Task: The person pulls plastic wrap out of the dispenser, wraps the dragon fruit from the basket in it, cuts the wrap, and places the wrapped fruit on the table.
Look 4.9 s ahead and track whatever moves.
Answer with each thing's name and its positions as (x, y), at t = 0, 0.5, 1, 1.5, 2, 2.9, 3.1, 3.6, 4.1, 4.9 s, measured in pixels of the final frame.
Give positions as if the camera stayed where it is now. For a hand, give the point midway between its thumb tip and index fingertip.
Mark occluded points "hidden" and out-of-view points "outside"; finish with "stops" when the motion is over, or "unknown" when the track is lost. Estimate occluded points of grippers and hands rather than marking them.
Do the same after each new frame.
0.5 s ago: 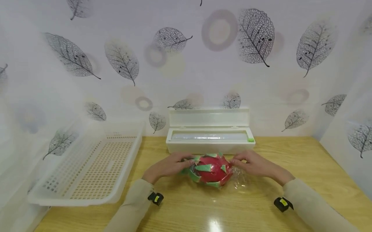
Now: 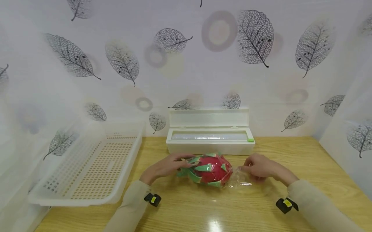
left hand: (193, 161) (192, 161) (193, 161) (193, 162) (192, 159) (185, 161) (185, 162) (180, 156) (187, 168) (189, 169)
right hand: (242, 172) (239, 160) (243, 166) (233, 161) (229, 157) (230, 163) stops

